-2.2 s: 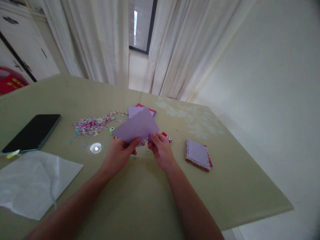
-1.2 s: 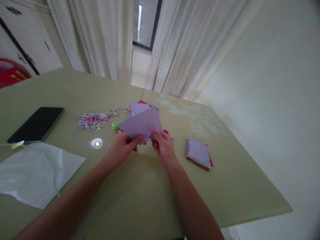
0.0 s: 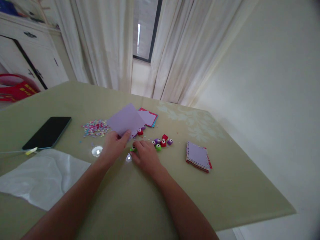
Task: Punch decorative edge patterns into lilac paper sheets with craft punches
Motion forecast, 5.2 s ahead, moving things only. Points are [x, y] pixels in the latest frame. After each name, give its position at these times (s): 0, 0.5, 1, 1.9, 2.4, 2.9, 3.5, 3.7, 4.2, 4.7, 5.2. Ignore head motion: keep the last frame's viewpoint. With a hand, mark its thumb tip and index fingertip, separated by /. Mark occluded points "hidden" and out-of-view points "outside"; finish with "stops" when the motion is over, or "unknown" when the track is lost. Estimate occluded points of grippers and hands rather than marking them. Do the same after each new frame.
lilac paper sheet: [126, 121] [133, 124] [134, 124] [140, 129] [140, 128] [137, 126] [121, 116] [126, 120] [124, 118] [128, 122] [135, 125]
green craft punch: [133, 149] [152, 135] [153, 135] [153, 139] [152, 140] [158, 137] [153, 144] [152, 146] stops
purple craft punch: hidden hidden hidden hidden hidden hidden hidden [128, 137] [138, 138] [148, 138] [156, 134]
left hand: [132, 131]/[126, 145] [137, 135]/[130, 146] [138, 137]/[131, 146] [141, 140]/[135, 148] [142, 141]/[134, 151] [140, 138]/[134, 147] [129, 128]/[124, 143] [128, 128]/[125, 141] [131, 130]/[128, 136] [137, 131]/[133, 136] [139, 136]/[138, 139]
right hand: [132, 153]/[132, 147] [151, 135]/[152, 134] [150, 135]/[151, 135] [153, 134]/[151, 139] [151, 135]/[150, 141] [160, 130]/[156, 137] [140, 144]/[139, 136] [129, 149]/[131, 135] [134, 149]/[136, 143] [150, 132]/[146, 136] [160, 130]/[155, 130]

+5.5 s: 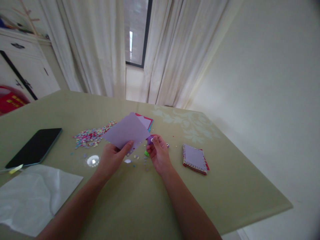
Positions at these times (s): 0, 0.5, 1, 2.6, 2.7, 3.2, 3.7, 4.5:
lilac paper sheet: [127, 131] [127, 131] [128, 132] [132, 134] [132, 134] [132, 135] [131, 134] [108, 124]
left hand: [133, 142]/[131, 148] [133, 142]/[131, 148] [133, 143]/[132, 150] [136, 146]/[133, 149] [136, 146]/[134, 149] [136, 146]/[134, 149] [135, 145]/[133, 150] [115, 133]/[115, 144]
right hand: [154, 136]/[152, 137] [153, 137]/[152, 138] [151, 138]/[151, 138] [150, 138]/[148, 146] [150, 139]/[149, 146] [150, 138]/[149, 148] [150, 138]/[148, 149] [149, 142]/[150, 137]

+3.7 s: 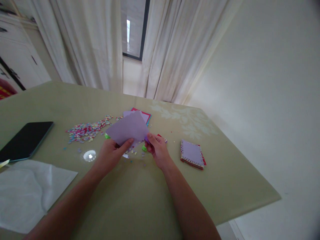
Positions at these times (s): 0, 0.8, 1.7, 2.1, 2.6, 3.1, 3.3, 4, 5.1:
lilac paper sheet: [128, 129] [103, 118] [116, 123] [120, 126] [131, 128] [131, 128] [131, 128] [133, 128] [134, 128]
red craft punch: hidden [132, 133] [147, 140] [150, 134] [150, 135] [151, 136] [150, 136] [146, 140] [145, 143]
left hand: [133, 141]/[131, 145] [111, 127]/[111, 139] [126, 133]/[124, 137] [130, 136]/[127, 137] [132, 139]/[127, 143] stops
right hand: [148, 133]/[146, 145] [147, 138]/[148, 132] [135, 140]/[145, 136] [150, 131]/[150, 128] [150, 132]/[147, 134] [152, 131]/[147, 132] [151, 131]/[147, 133] [145, 137]/[144, 140] [142, 140]/[143, 144]

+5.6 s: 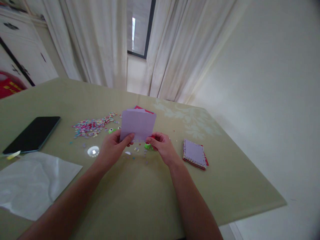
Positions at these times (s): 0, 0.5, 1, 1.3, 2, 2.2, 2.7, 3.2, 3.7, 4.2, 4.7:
lilac paper sheet: [138, 125] [135, 124] [123, 116] [106, 111] [113, 114] [115, 115] [124, 119] [127, 120] [133, 125] [133, 125] [137, 127]
red craft punch: [149, 140] [164, 132] stops
red craft punch: hidden hidden hidden [117, 140] [132, 149] [146, 141] [152, 133] [151, 132] [150, 135] [149, 135] [148, 137]
left hand: [134, 136]/[131, 139] [132, 134]/[130, 137] [125, 127]/[121, 132] [111, 122]/[109, 127] [114, 124]/[113, 131] [117, 125]/[115, 133] [123, 129]/[121, 135] [125, 130]/[122, 135] [129, 132]/[126, 135] [128, 132]/[126, 135] [132, 134]/[130, 138]
right hand: [145, 138]/[148, 140] [158, 129]/[161, 129] [157, 135]/[157, 129] [124, 148]/[124, 133] [123, 149]/[127, 143] [143, 132]/[141, 138] [150, 130]/[149, 127] [149, 132]/[148, 128] [149, 131]/[148, 132] [147, 133]/[147, 133] [146, 134]/[147, 140]

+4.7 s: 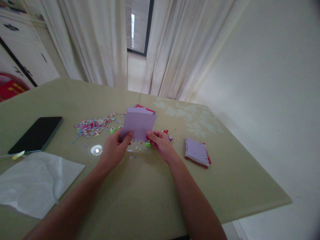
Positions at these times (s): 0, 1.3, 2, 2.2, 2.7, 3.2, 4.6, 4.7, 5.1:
lilac paper sheet: [138, 126] [116, 109] [121, 116] [136, 119] [138, 127] [134, 125] [143, 130] stops
purple craft punch: [122, 134] [122, 134] [148, 142] [155, 139] [157, 138] [155, 139] [149, 143] stops
left hand: [133, 133]/[131, 137] [113, 121]/[108, 123] [127, 126]/[121, 126] [136, 132]/[131, 129] [142, 137]/[135, 142] [142, 139]/[138, 143] [147, 145]/[143, 148] [147, 145]/[144, 148] [148, 145]/[145, 146]
right hand: [147, 132]/[148, 138] [139, 136]/[140, 130] [143, 143]/[146, 138] [149, 139]/[153, 135] [154, 138]/[154, 139] [155, 137]/[152, 139] [150, 141]/[153, 148] stops

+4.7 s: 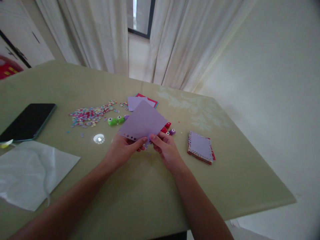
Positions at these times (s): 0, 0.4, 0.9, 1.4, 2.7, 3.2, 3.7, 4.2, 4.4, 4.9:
lilac paper sheet: [142, 123] [143, 122] [131, 112] [91, 97] [134, 114] [135, 114] [140, 118] [141, 120] [141, 122] [142, 123]
purple craft punch: [150, 137] [150, 137] [167, 131] [163, 135] hidden hidden hidden hidden hidden hidden
purple craft punch: hidden hidden hidden [127, 118] [152, 134] stops
left hand: [147, 139]/[144, 141] [148, 138]/[145, 139] [138, 129]/[134, 134] [109, 112]/[111, 113] [143, 131]/[140, 137] [143, 131]/[139, 137] [145, 133]/[141, 139] [148, 136]/[143, 136] [149, 136]/[144, 135] [150, 138]/[147, 136]
right hand: [150, 135]/[153, 142] [150, 135]/[152, 141] [163, 130]/[164, 126] [129, 124]/[126, 113] [145, 141]/[152, 130] [145, 143]/[150, 131] [145, 145]/[149, 133] [152, 134]/[153, 133] [152, 133]/[154, 136] [151, 132]/[154, 138]

